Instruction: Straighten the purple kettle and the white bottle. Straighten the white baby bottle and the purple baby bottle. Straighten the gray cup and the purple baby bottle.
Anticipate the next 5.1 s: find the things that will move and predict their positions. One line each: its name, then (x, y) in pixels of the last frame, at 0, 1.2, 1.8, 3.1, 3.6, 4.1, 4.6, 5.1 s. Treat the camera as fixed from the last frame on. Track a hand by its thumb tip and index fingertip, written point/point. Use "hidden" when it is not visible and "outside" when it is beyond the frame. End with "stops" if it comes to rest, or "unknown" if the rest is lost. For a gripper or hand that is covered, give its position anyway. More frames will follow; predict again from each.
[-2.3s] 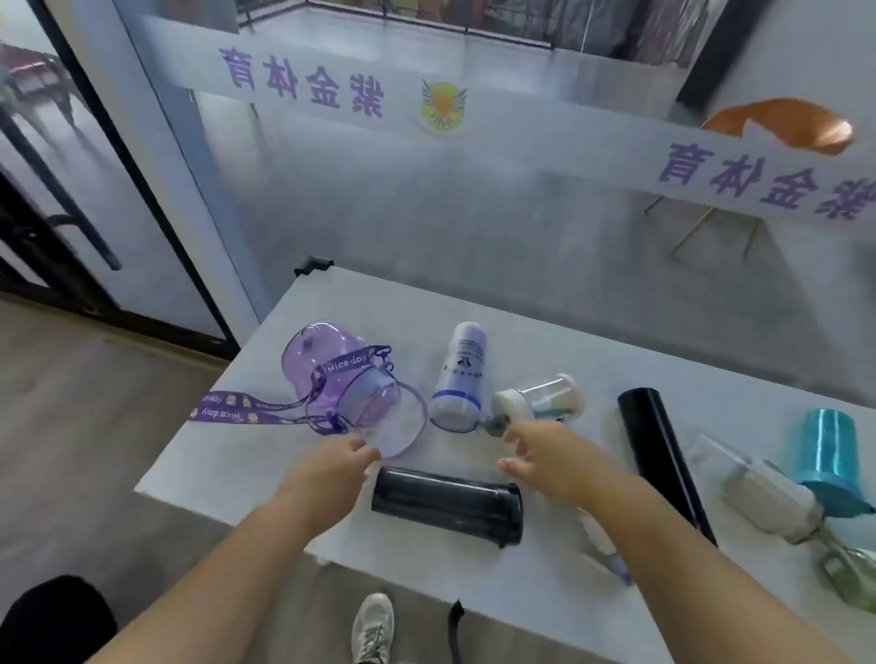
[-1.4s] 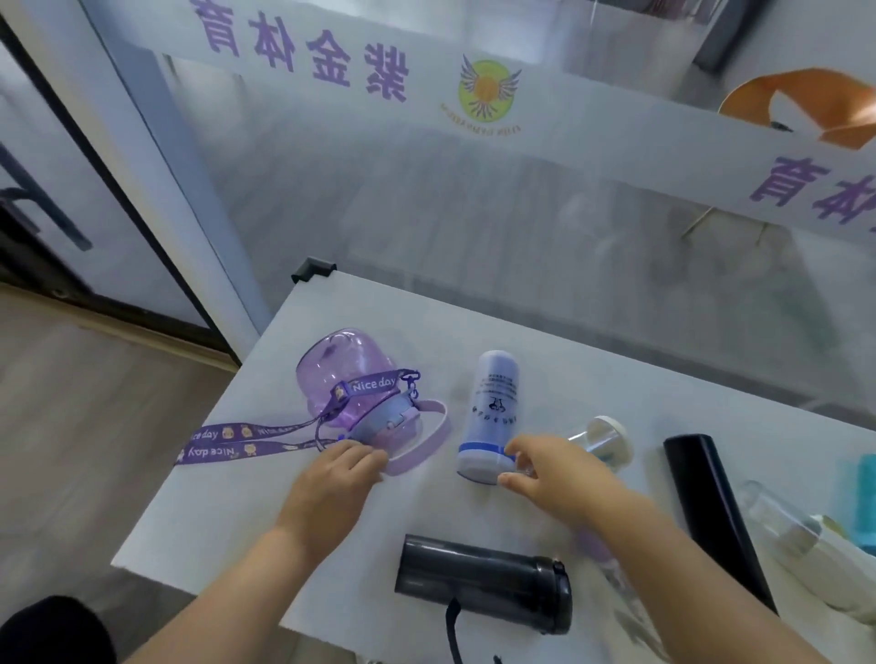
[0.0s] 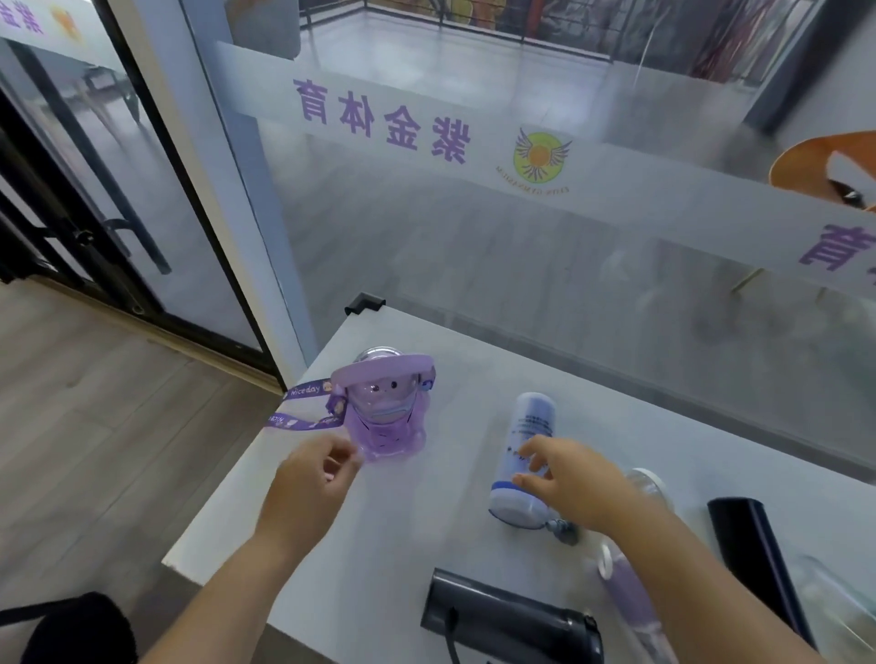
white bottle with blue ring: (524, 459) (521, 449) (526, 430) (498, 420) stops
white-lidded baby bottle: (637, 496) (619, 506) (616, 505) (593, 464) (590, 468) (603, 476) stops
purple cartoon baby bottle: (634, 600) (634, 600) (634, 600) (634, 600) (634, 600) (634, 600) (634, 600) (645, 629)
left hand: (361, 458)/(359, 457) (491, 486)/(549, 470) (531, 476)/(546, 410) (518, 453)/(496, 397) (473, 493)/(453, 472) (497, 529)/(484, 507) (559, 634)/(551, 583) outside/(556, 632)
right hand: (513, 474)/(517, 451) (650, 506)/(650, 493) (653, 496)/(636, 463) (598, 508)/(607, 451) (588, 515)/(596, 461) (602, 518)/(608, 487) (698, 592)/(705, 578) (699, 652)/(708, 613)

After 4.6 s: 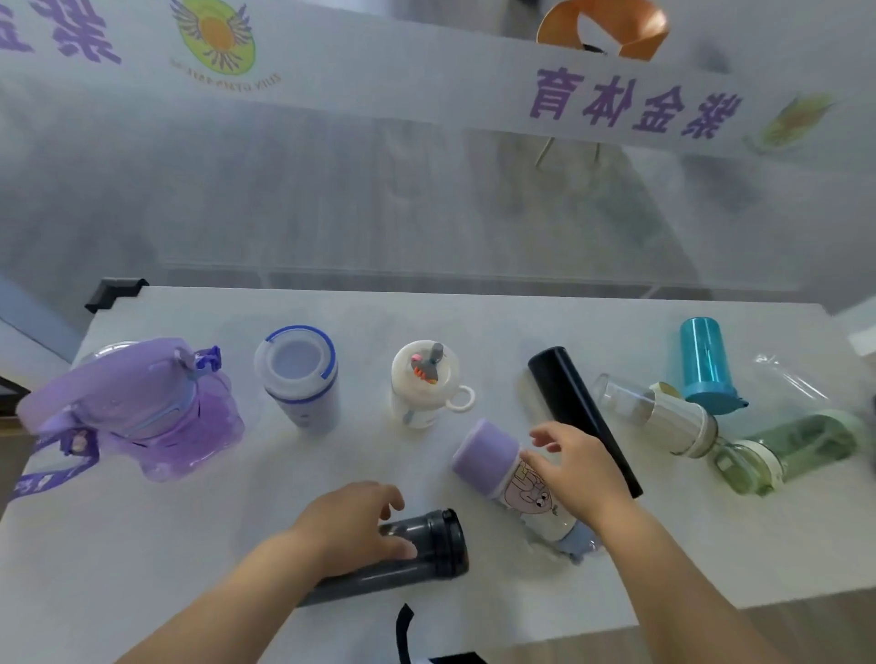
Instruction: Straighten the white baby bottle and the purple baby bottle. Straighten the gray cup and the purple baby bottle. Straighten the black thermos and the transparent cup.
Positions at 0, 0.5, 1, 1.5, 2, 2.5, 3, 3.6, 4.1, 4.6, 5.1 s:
dark gray lidded cup: (387, 556) (389, 558) (399, 473) (360, 488) (360, 484) (370, 488) (370, 483) (363, 491) stops
purple cartoon baby bottle: (521, 487) (517, 486) (517, 486) (515, 484) (518, 483) (503, 463) (495, 468) (504, 461) stops
black thermos: (582, 415) (582, 415) (582, 415) (582, 415) (582, 415) (582, 415) (582, 415) (582, 415) (582, 415) (537, 450) (527, 440)
transparent cup with beige sleeve: (660, 416) (660, 416) (660, 416) (660, 416) (660, 416) (660, 416) (660, 416) (660, 416) (591, 487) (633, 473) (669, 435)
left hand: (417, 543)/(406, 500) (427, 591)/(423, 537) (427, 510)/(406, 468) (406, 518)/(353, 487) (389, 538)/(350, 509) (383, 530)/(347, 473) (376, 536)/(344, 501) (510, 588)/(488, 566) (582, 587)/(581, 534) (542, 571)/(561, 523) (539, 536)/(571, 506)
right hand: (521, 445)/(527, 430) (533, 490)/(537, 455) (536, 496)/(534, 453) (537, 548)/(538, 452) (570, 551)/(555, 463) (518, 487)/(518, 408) (477, 476)/(496, 395) (659, 530)/(657, 506) (655, 559)/(655, 484) (701, 532)/(701, 459) (700, 458)/(718, 399)

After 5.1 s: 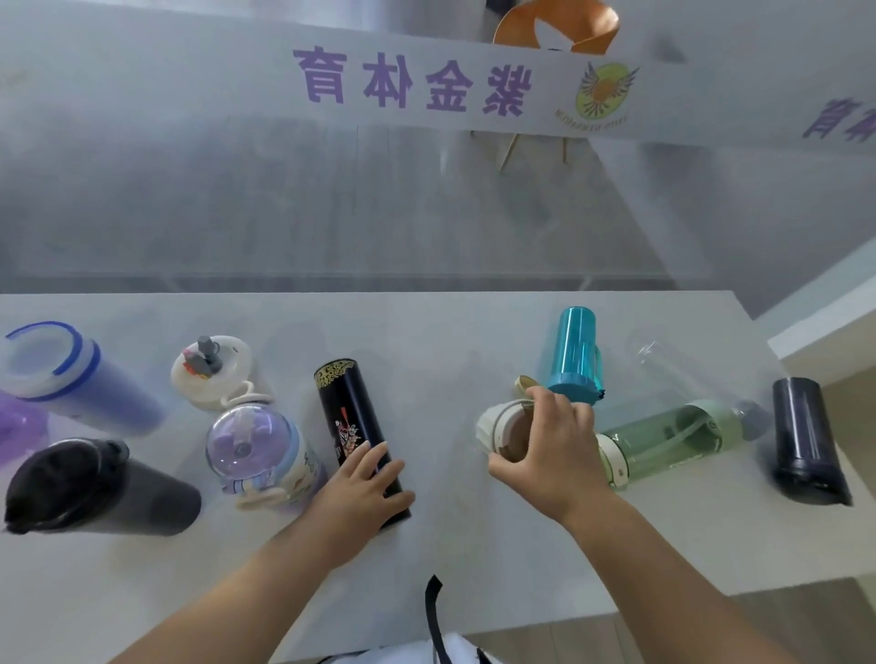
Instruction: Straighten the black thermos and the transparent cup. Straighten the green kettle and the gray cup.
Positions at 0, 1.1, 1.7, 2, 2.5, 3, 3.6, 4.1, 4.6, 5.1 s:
black thermos: (360, 440) (380, 369) (368, 367) (371, 381) stops
transparent cup with beige sleeve: (509, 430) (512, 397) (511, 401) stops
green bottle with loop strap: (664, 441) (664, 441) (664, 441) (664, 441) (664, 441) (649, 442) (627, 448) (678, 486) (697, 498) (724, 499)
dark gray cup with wrist strap: (808, 441) (808, 441) (808, 441) (808, 441) (808, 441) (808, 441) (801, 441) (807, 459) (852, 489) (865, 478)
left hand: (350, 542)/(390, 508) (412, 375)/(373, 330) (402, 388)/(347, 352) (418, 448)/(397, 430) (531, 523)/(513, 503) (670, 489)/(647, 446) (682, 469)/(674, 407) (729, 489)/(744, 444) (705, 508)/(766, 501) (718, 532)/(756, 502)
right hand: (490, 451)/(526, 388) (493, 423)/(494, 356) (504, 419)/(494, 356) (549, 403)/(541, 376) (673, 529)/(666, 489) (802, 506)/(789, 479) (864, 468)/(801, 430) (825, 485)/(790, 438) (837, 500)/(842, 463) (872, 504)/outside

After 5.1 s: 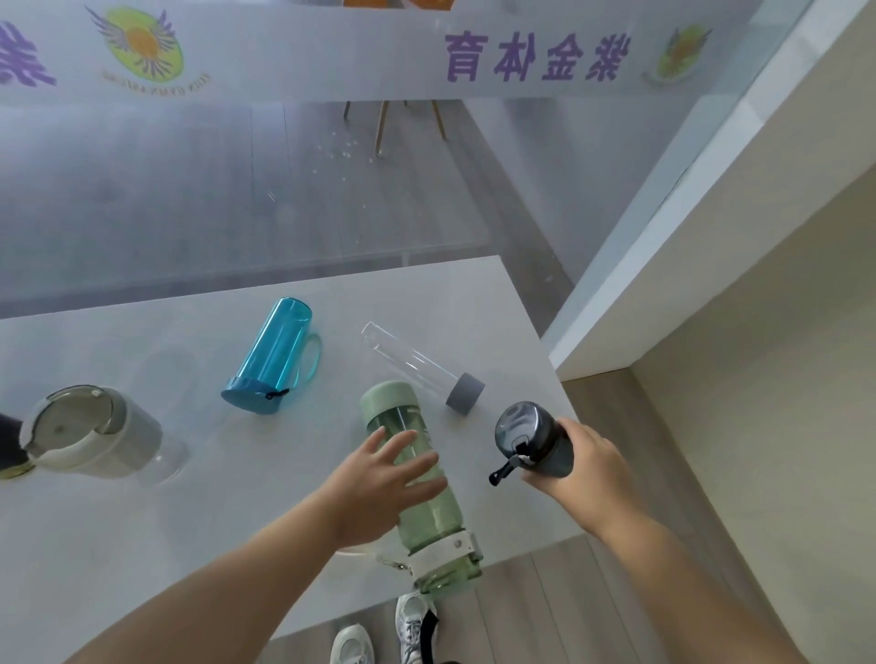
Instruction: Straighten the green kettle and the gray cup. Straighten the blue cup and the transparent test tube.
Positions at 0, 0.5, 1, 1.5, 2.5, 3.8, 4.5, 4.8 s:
green bottle with loop strap: (419, 486) (382, 380) (336, 375) (337, 390) (357, 398) stops
dark gray cup with wrist strap: (538, 442) (538, 404) (540, 361) (547, 369) (516, 351) stops
blue plastic cup: (270, 356) (270, 356) (270, 356) (270, 356) (270, 356) (255, 334) (257, 361) (255, 359)
transparent tube with gray cap: (422, 367) (422, 367) (422, 367) (422, 367) (423, 358) (412, 294) (398, 303) (397, 298)
left hand: (378, 529)/(427, 488) (405, 423)/(365, 365) (363, 407)/(312, 366) (361, 434)/(318, 387) (273, 423)/(241, 390) (260, 345)/(212, 303) (274, 351)/(241, 303) (263, 340)/(232, 294)
right hand: (517, 473)/(540, 435) (512, 420)/(537, 395) (516, 387)/(538, 352) (526, 395)/(551, 368) (435, 405)/(454, 364) (397, 305)/(410, 256) (380, 318)/(389, 267) (379, 308)/(389, 255)

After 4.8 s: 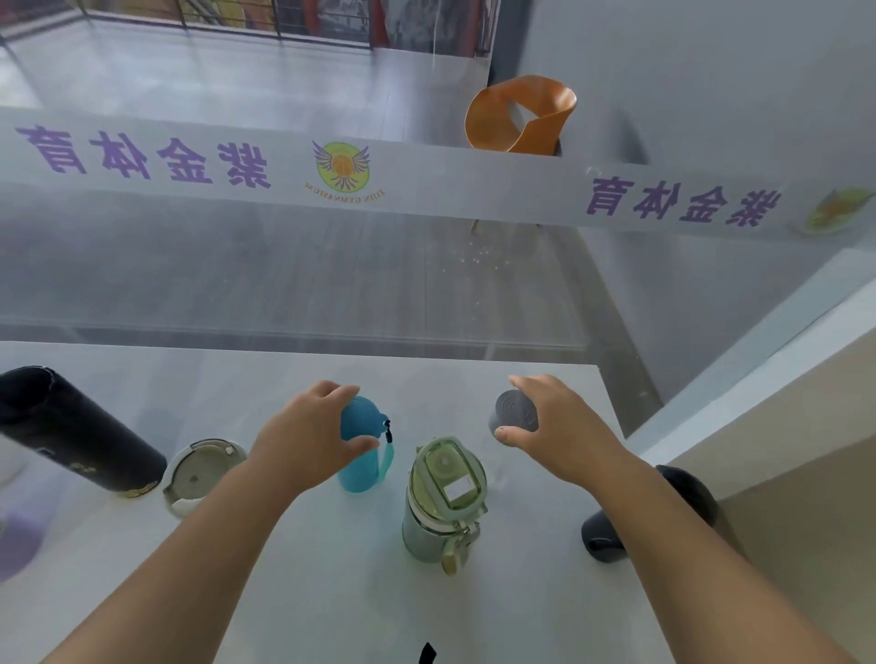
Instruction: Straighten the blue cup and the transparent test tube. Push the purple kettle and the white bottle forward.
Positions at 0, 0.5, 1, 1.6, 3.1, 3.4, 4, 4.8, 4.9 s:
left hand: (380, 435)/(359, 381) (300, 410)/(270, 365) outside outside outside outside outside outside outside
right hand: (494, 425)/(509, 371) (455, 389)/(456, 328) (172, 477)/(170, 380) outside outside outside outside outside outside

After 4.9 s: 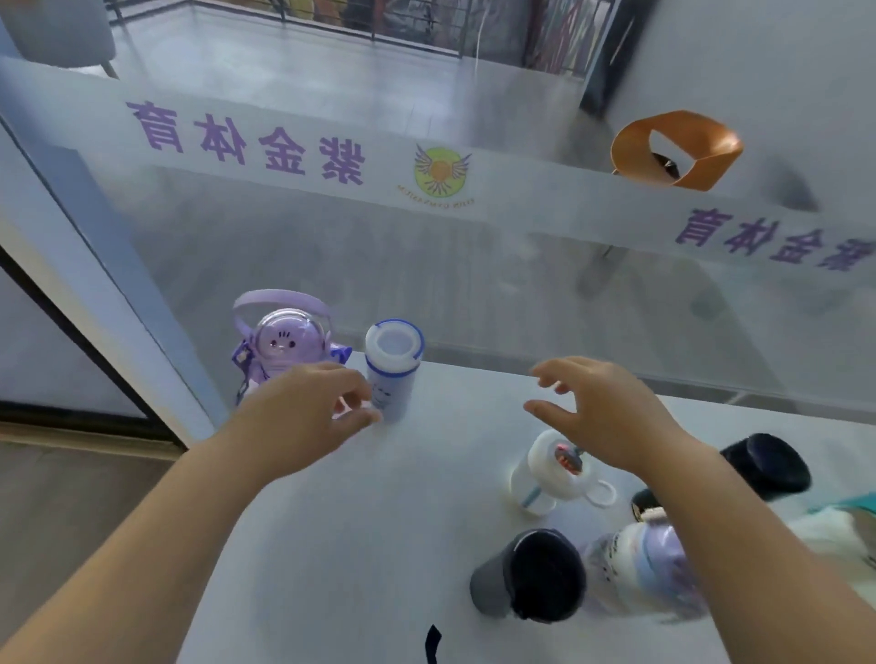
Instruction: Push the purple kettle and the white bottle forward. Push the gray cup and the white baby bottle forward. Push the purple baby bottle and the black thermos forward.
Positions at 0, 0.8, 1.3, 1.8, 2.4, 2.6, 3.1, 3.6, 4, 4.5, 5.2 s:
white-lidded baby bottle: (553, 472) (553, 472) (548, 473) (542, 471) (557, 409) (554, 407) (558, 406) stops
dark gray lidded cup: (528, 576) (537, 577) (488, 468) (484, 395) (491, 383) (491, 381) (498, 380) (519, 401) stops
purple cartoon baby bottle: (643, 571) (643, 571) (643, 571) (643, 571) (643, 571) (643, 571) (643, 571) (643, 571) (643, 571) (659, 570) (657, 511)
black thermos: (732, 476) (732, 476) (732, 476) (732, 476) (732, 476) (732, 476) (732, 476) (732, 476) (732, 476) (719, 489) (747, 465)
left hand: (383, 409)/(374, 401) (594, 624)/(575, 528) (519, 490)/(509, 425) (500, 395)/(502, 346) (508, 379)/(507, 336) (508, 378)/(505, 333) (521, 359)/(514, 332) (607, 387)/(592, 368) (741, 516)/(696, 467) (752, 612)/(705, 513) (719, 511)/(706, 468)
right hand: (527, 402)/(530, 371) (631, 478)/(623, 438) (570, 496)/(542, 437) (556, 493)/(544, 442) (565, 416)/(567, 384) (563, 410)/(566, 385) (561, 386)/(566, 357) (693, 395)/(693, 355) (793, 476)/(775, 411) (772, 499)/(740, 432) (799, 457)/(773, 404)

